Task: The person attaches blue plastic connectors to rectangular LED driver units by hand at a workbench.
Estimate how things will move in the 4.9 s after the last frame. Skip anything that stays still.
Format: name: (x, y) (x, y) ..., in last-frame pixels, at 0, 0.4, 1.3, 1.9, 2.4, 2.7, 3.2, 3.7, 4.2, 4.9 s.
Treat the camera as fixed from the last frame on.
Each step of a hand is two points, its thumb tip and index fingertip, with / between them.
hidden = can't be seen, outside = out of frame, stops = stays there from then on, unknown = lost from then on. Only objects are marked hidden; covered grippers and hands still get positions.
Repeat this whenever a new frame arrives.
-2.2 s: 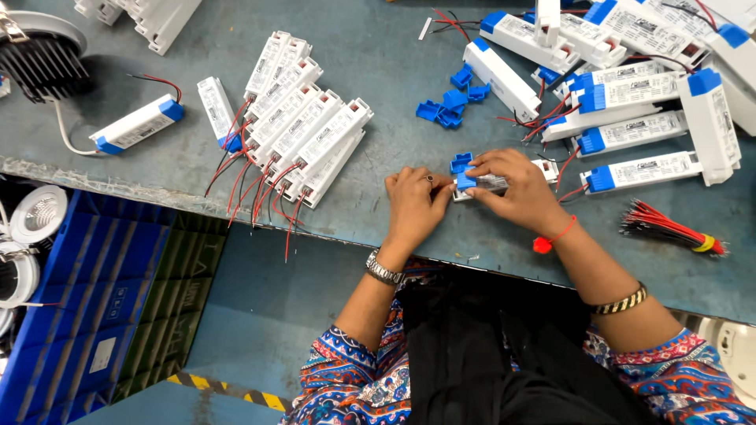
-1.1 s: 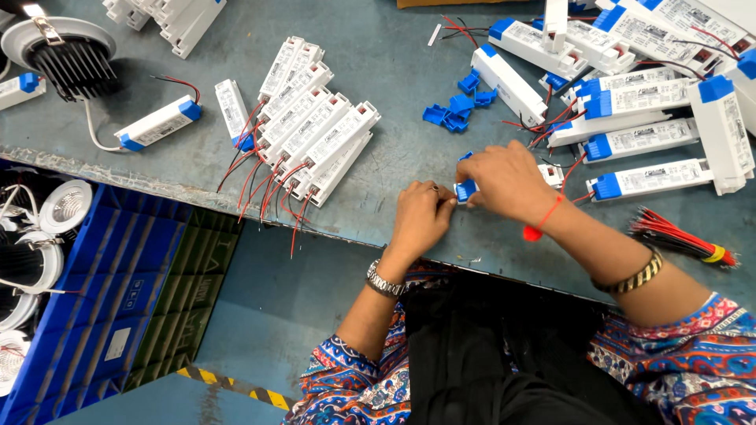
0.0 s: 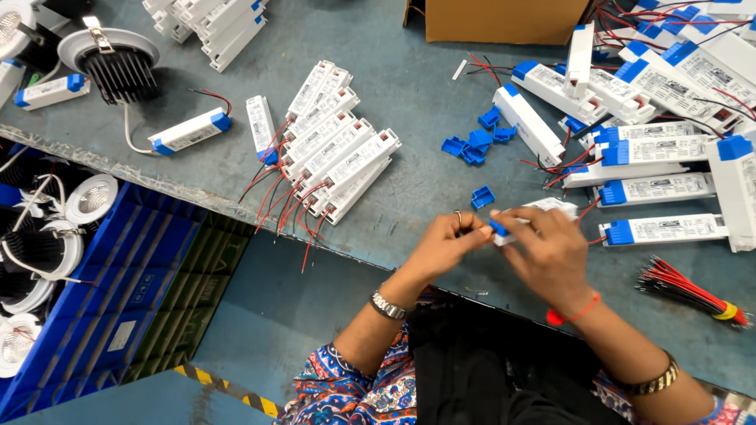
white LED driver: (534, 220) (555, 230) (551, 252) (523, 274) (532, 262) (530, 272) (525, 260) (543, 256) (650, 187) outside
blue plastic connector cap: (500, 226) (556, 219) (555, 244) (529, 277) (542, 256) (539, 265) (534, 254) (549, 247) (648, 165) (719, 66)
white LED driver: (359, 161) (359, 161) (359, 161) (359, 161) (359, 161) (359, 161) (359, 161) (359, 161) (359, 161) (376, 160)
left hand: (490, 233)/(487, 241) (520, 240)/(519, 201) (520, 246)/(526, 208) (519, 270)/(516, 247) (524, 252)/(525, 221) (529, 262)/(528, 232) (533, 255)/(533, 222) (531, 257)/(533, 225) (456, 220)/(457, 187) (388, 150)/(376, 130)
right hand: (504, 245)/(497, 214) (523, 238)/(538, 199) (522, 248)/(534, 222) (513, 271)/(528, 242) (526, 254)/(541, 223) (523, 259)/(541, 233) (525, 250)/(546, 225) (522, 255)/(539, 226) (606, 197)/(640, 167) (489, 205)/(493, 186)

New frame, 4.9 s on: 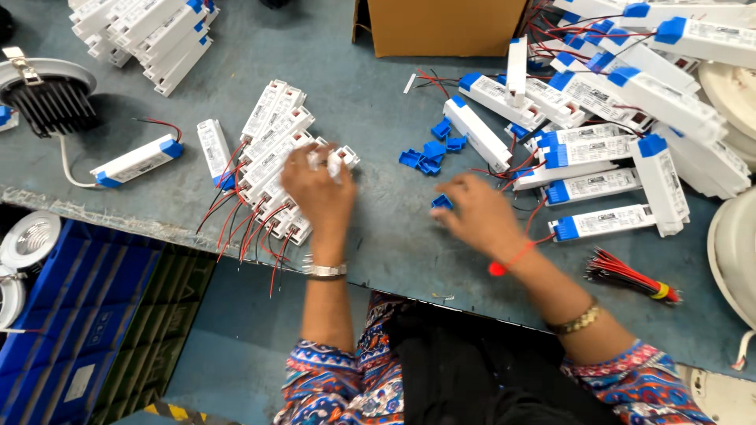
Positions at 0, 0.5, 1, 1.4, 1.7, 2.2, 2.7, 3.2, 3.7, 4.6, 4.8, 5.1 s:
white LED driver: (328, 175) (320, 171) (399, 211) (459, 225) (466, 232) (479, 223) (478, 225) (484, 225) (484, 225) (490, 227) (501, 221) (500, 223)
blue plastic connector cap: (442, 204) (462, 207) (487, 244) (513, 237) (511, 230) (459, 208) (459, 218) (445, 225) (443, 227) (442, 226) (456, 232) (493, 216)
left hand: (341, 164)/(328, 146) (322, 187)/(314, 169) (392, 225)/(394, 203) (451, 241)/(456, 214) (424, 241)/(423, 228) (436, 221)/(434, 217) (430, 219)/(428, 215) (433, 220)/(427, 222) (431, 226)/(426, 226) (428, 236)/(426, 235) (441, 235)/(436, 240) (463, 238)/(466, 218)
right hand: (442, 210)/(445, 191) (455, 224)/(461, 182) (478, 254)/(479, 239) (505, 250)/(510, 223) (517, 240)/(519, 216) (448, 209)/(449, 200) (466, 230)/(455, 206) (447, 237)/(442, 219) (444, 244)/(443, 230) (446, 242)/(444, 235) (456, 244)/(455, 225) (489, 235)/(497, 201)

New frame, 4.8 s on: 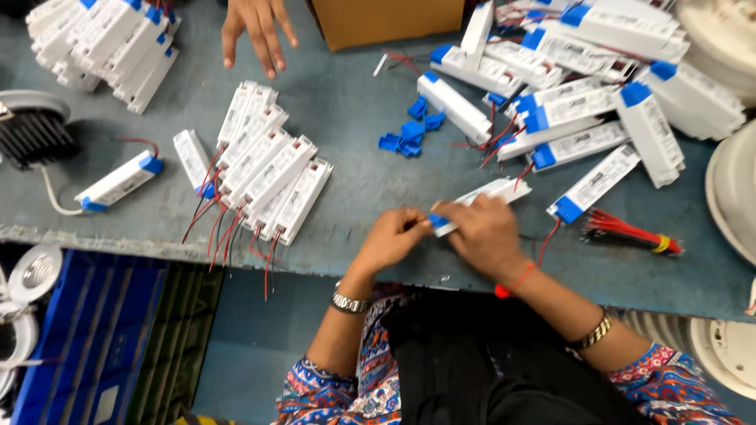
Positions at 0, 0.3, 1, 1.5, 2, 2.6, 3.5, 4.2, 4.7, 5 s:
white LED driver: (482, 204) (477, 207) (490, 218) (491, 216) (485, 218) (499, 239) (475, 249) (639, 69) (576, 70) (576, 70)
blue plastic connector cap: (438, 221) (468, 201) (492, 210) (493, 207) (493, 208) (506, 232) (474, 239) (590, 60) (521, 68) (521, 68)
white LED driver: (301, 201) (301, 201) (301, 201) (301, 201) (301, 201) (301, 201) (301, 201) (356, 194) (437, 212) (429, 209)
blue plastic connector cap: (389, 143) (389, 143) (389, 143) (389, 143) (389, 143) (389, 143) (389, 143) (389, 143) (373, 152) (417, 177)
left hand: (425, 224)/(422, 230) (442, 227)/(443, 206) (478, 224)/(481, 199) (485, 221)/(482, 193) (488, 222)/(482, 201) (493, 243)/(496, 219) (487, 258)/(464, 230) (363, 216)/(353, 194) (429, 234)/(435, 209) (414, 225)/(410, 206)
right hand: (440, 232)/(436, 213) (469, 220)/(472, 186) (485, 226)/(495, 198) (487, 228)/(496, 195) (489, 227)/(498, 195) (498, 252)/(507, 219) (481, 264)/(473, 220) (541, 106)/(548, 82) (382, 159)/(370, 144) (424, 182)/(418, 168)

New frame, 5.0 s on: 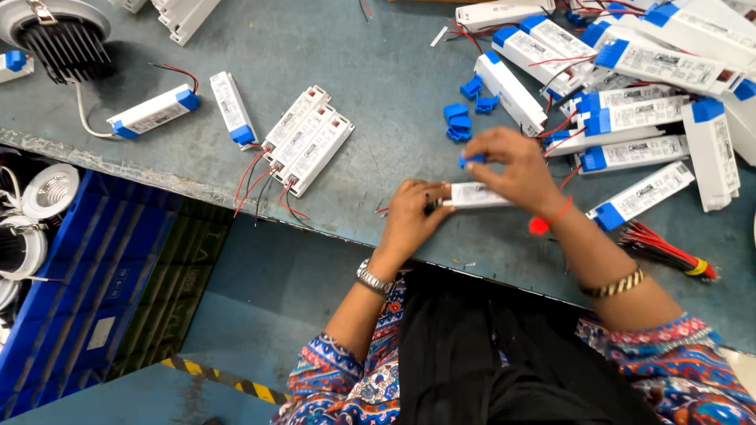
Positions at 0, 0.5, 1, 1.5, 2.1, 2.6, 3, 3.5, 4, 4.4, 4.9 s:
white LED driver: (475, 196) (503, 183) (501, 183) (497, 182) (505, 182) (506, 175) (511, 177) (534, 174) (533, 209) (542, 212) (542, 226)
blue plastic connector cap: (472, 159) (479, 188) (473, 193) (463, 190) (459, 194) (460, 190) (464, 190) (536, 157) (529, 200) (543, 201) (545, 216)
left hand: (452, 211)/(450, 191) (464, 202)/(456, 182) (457, 203)/(449, 190) (446, 192)/(441, 192) (447, 198)/(442, 197) (449, 204)/(444, 202) (451, 206)/(445, 205) (485, 203)/(488, 173) (508, 222)/(507, 192) (519, 223)/(524, 193) (533, 233)/(523, 205)
right hand: (472, 167)/(469, 151) (473, 206)/(478, 186) (466, 204)/(462, 190) (469, 201)/(460, 175) (467, 205)/(459, 188) (466, 201)/(458, 188) (470, 209)/(465, 192) (511, 190)/(524, 155) (516, 224)/(523, 194) (523, 229)/(538, 204) (527, 241)/(539, 210)

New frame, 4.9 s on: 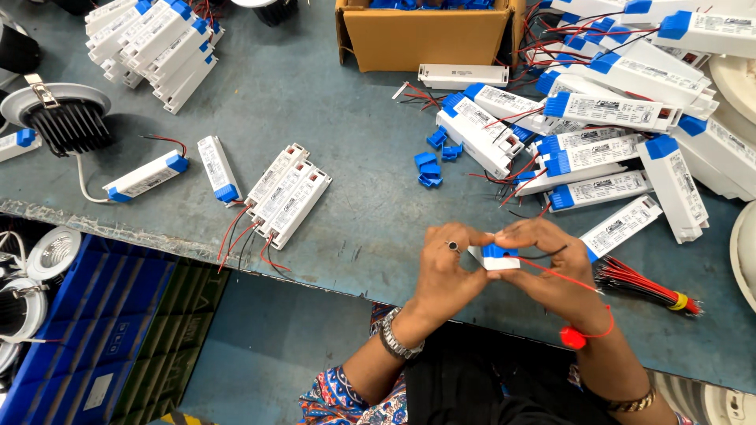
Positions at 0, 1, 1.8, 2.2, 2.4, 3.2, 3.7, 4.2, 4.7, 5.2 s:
white LED driver: (497, 260) (489, 262) (571, 187) (625, 117) (614, 111) (611, 139) stops
blue plastic connector cap: (499, 250) (492, 258) (571, 177) (563, 115) (560, 92) (560, 122) stops
white LED driver: (300, 209) (300, 209) (305, 200) (360, 216) (443, 236) (475, 246) (464, 235) (473, 231) (481, 228) (486, 226)
blue plastic connector cap: (451, 152) (451, 152) (451, 152) (451, 152) (451, 152) (451, 152) (459, 157) (454, 231) (452, 231) (443, 223)
left hand: (498, 266)/(484, 240) (491, 266)/(481, 244) (323, 213)/(298, 188) (368, 232)/(363, 206) (433, 254)/(450, 228) (448, 264)/(447, 235) (446, 249)/(440, 221) (436, 242)/(430, 234) (434, 239)/(433, 226) (423, 223)/(422, 223)
right hand: (493, 273)/(500, 244) (471, 271)/(490, 246) (554, 182)/(575, 162) (583, 117)/(585, 84) (565, 126)/(567, 93) (456, 175)/(451, 163) (465, 162)/(455, 153) (450, 218)/(448, 210) (456, 245)/(444, 216) (445, 237)/(434, 208)

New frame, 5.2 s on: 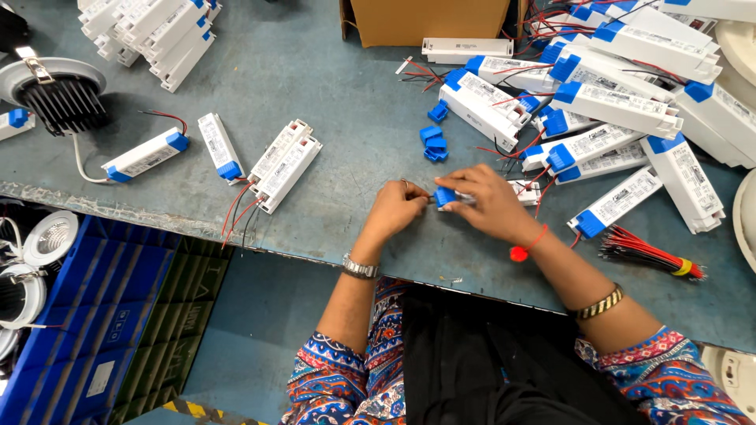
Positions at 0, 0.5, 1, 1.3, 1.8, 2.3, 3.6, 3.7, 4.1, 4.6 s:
white LED driver: (490, 196) (490, 193) (462, 194) stops
blue plastic connector cap: (445, 196) (459, 181) (473, 165) (498, 198) (489, 215) (494, 227) (497, 188) (502, 186) (489, 177) (487, 172)
left hand: (425, 199)/(423, 199) (443, 196)/(436, 188) (556, 303)/(567, 286) (541, 291)/(546, 268) (552, 221)/(540, 208) (555, 209)/(539, 205) (433, 184)/(427, 176) (436, 190)/(431, 180) (440, 198)/(435, 194) (440, 205)/(436, 198)
right hand: (447, 211)/(437, 181) (453, 211)/(453, 191) (481, 176)/(473, 162) (479, 246)/(463, 202) (458, 232)/(449, 202) (454, 232)/(453, 207) (482, 200)/(478, 179) (486, 196)/(483, 176) (482, 196)/(483, 161) (482, 193)/(485, 154)

